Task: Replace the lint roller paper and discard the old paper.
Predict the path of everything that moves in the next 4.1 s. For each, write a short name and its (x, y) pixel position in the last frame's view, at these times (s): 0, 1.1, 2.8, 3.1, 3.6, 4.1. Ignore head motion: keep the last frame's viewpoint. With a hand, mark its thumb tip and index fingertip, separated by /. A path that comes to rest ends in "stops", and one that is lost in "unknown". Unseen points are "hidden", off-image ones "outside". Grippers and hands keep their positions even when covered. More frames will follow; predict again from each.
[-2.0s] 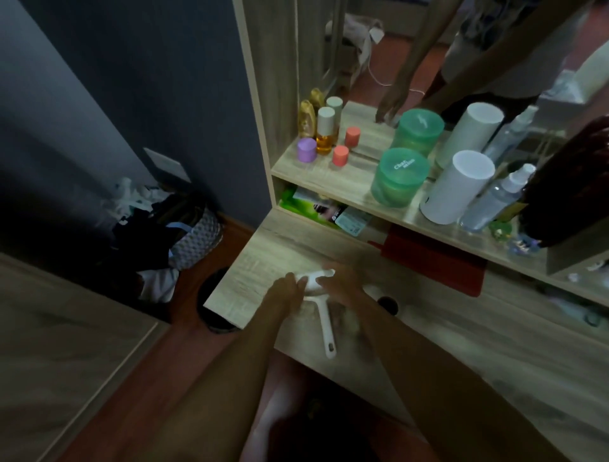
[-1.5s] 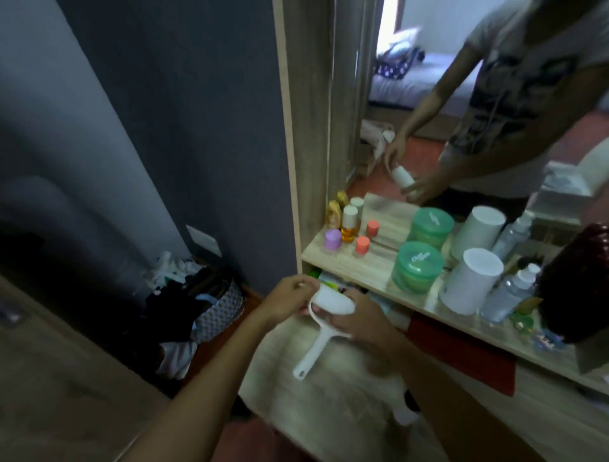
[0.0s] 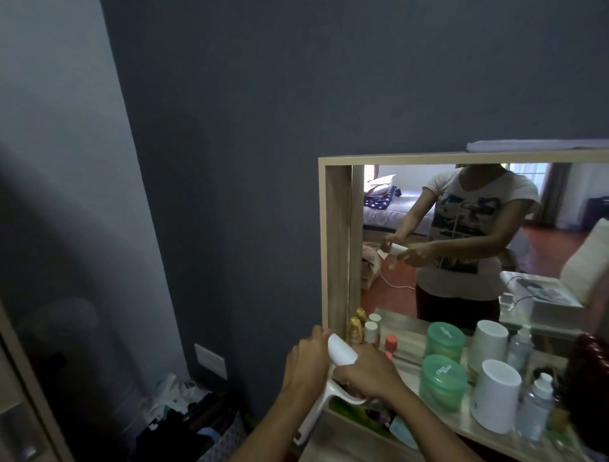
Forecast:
white lint roller handle: (326, 394) (337, 377) (357, 459) outside (393, 458) (393, 458)
white lint paper roll: (342, 351) (350, 341) (397, 350) (394, 356) (360, 331) (366, 333)
round white end cap: hidden (335, 327) hidden hidden (353, 385) (347, 388)
left hand: (328, 340)/(328, 334) (330, 310)/(346, 338) outside outside (328, 350)/(355, 350) (324, 362)/(355, 362)
right hand: (337, 376)/(343, 370) (342, 365)/(346, 348) (384, 356)/(381, 355) (382, 360)/(381, 360) (353, 316)/(354, 320) (362, 317)/(360, 323)

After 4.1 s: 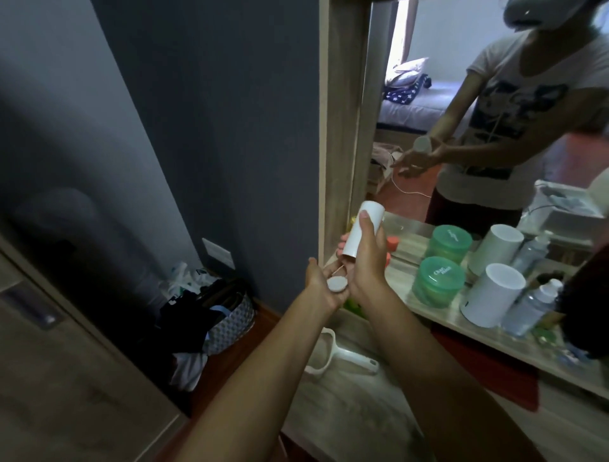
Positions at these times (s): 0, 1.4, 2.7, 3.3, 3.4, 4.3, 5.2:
white lint paper roll: (363, 231) (372, 298) (342, 329) (345, 333) (343, 335) (293, 343) (172, 346)
round white end cap: (337, 283) (340, 391) stops
round white end cap: hidden hidden hidden (356, 364) (355, 372) (357, 378) (358, 380)
left hand: (315, 258)/(349, 259) (350, 318)/(355, 323) (342, 330)/(332, 309) (338, 332)/(327, 316) (335, 334)/(325, 320) (301, 341)/(295, 328) (172, 353)/(175, 344)
right hand: (361, 213)/(358, 220) (362, 288)/(359, 293) (347, 326)/(332, 336) (348, 373)/(350, 369) (355, 375)/(358, 372) (364, 376)/(368, 374) (212, 362)/(229, 352)

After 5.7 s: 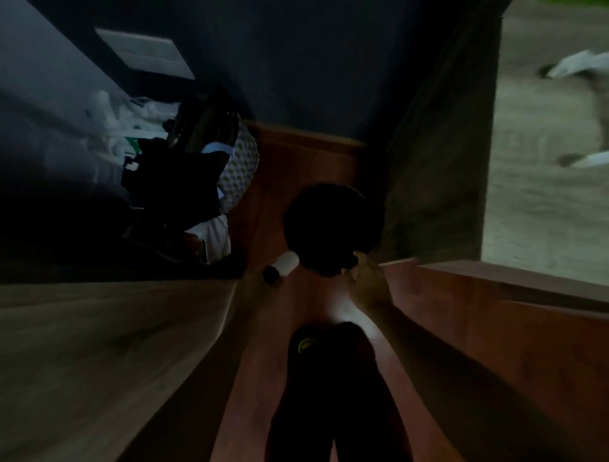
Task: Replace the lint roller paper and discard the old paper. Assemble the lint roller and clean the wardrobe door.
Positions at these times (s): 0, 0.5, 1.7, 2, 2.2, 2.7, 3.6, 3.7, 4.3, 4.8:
white lint paper roll: (303, 245) (314, 243) (326, 264) (338, 286) hidden hidden hidden hidden hidden hidden
right hand: (344, 269)/(354, 252) (338, 255)/(352, 238) (325, 212)/(349, 183) outside unknown

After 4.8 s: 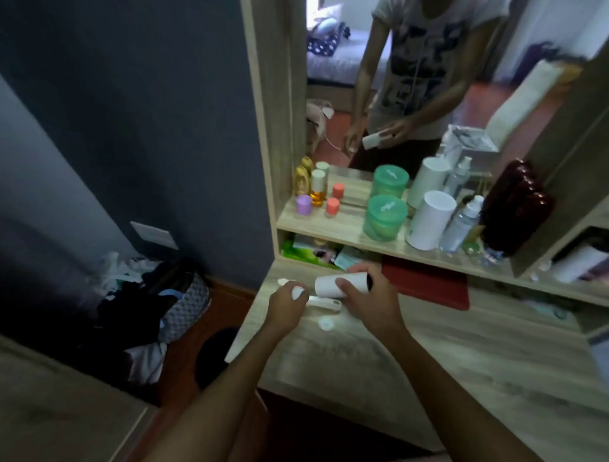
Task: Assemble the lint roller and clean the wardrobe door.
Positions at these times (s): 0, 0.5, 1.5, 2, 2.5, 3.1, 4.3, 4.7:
white lint paper roll: (342, 285) (270, 226) (280, 219) (275, 215) (271, 222) (266, 208) (262, 206) (262, 220)
round white end cap: (298, 292) (252, 224) hidden hidden hidden hidden hidden hidden
round white end cap: (326, 323) (326, 323) (326, 323) (321, 314) (316, 306) (296, 205) (270, 191) (271, 206)
left hand: (305, 293)/(305, 290) (253, 212)/(273, 215) (270, 206)/(269, 203) (260, 200)/(260, 199) (255, 205)/(255, 208) (248, 200)/(253, 206) (256, 179)/(278, 206) (263, 196)/(273, 212)
right hand: (341, 282)/(348, 274) (273, 220)/(280, 216) (301, 262)/(303, 276) unknown

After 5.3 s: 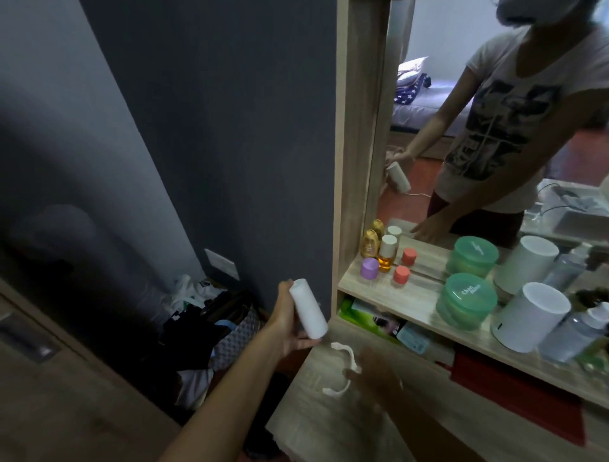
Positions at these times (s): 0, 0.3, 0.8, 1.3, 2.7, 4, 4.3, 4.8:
white lint roller handle: (355, 368) (365, 376) (395, 326) (380, 320) (390, 344) (387, 289) (379, 276) (218, 306)
white lint paper roll: (308, 309) (312, 326) (317, 331) (330, 323) (346, 315) (369, 239) (359, 232) (209, 267)
round white end cap: (298, 284) (299, 304) (302, 310) hidden hidden hidden hidden hidden
left hand: (293, 279)/(321, 304) (294, 300)/(325, 323) (296, 309)/(333, 333) (304, 295)/(343, 327) (342, 273)/(361, 289) (347, 229)/(347, 243) (328, 225)/(324, 212) (91, 317)/(81, 300)
right hand: (343, 370)/(357, 357) (351, 384)/(369, 369) (378, 325)/(384, 320) (362, 316)/(369, 316) (364, 275)/(356, 282) (368, 265)/(376, 247) (352, 269)/(353, 287) (221, 308)/(238, 324)

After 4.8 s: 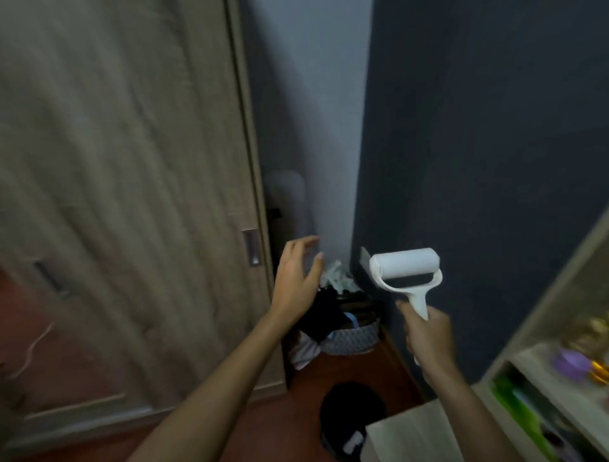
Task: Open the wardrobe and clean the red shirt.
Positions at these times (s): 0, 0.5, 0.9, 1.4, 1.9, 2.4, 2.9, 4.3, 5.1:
white lint roller handle: (417, 297) (305, 237) (268, 216) (270, 192) (247, 177) (221, 187) (166, 178) (132, 194) (167, 162)
white lint paper roll: (406, 263) (297, 214) (265, 192) (268, 165) (239, 151) (211, 164) (153, 156) (117, 176) (153, 145)
wooden sliding wardrobe door: (138, 205) (138, 205) (164, 184) (168, 186) (136, 186) (51, 181) outside outside outside
left hand: (320, 255)/(317, 240) (228, 232)/(232, 205) (241, 238)/(249, 205) (251, 236)/(250, 201) (228, 242)/(224, 206) (179, 215)/(148, 192) (132, 204)/(87, 172) (25, 214)/outside (94, 176)/(95, 182)
right hand: (398, 302)/(410, 324) (297, 247)/(296, 256) (259, 222)/(265, 217) (261, 193)/(267, 189) (238, 182)/(240, 181) (215, 192)/(212, 191) (159, 185)/(157, 187) (127, 200)/(123, 199) (165, 165)/(164, 164)

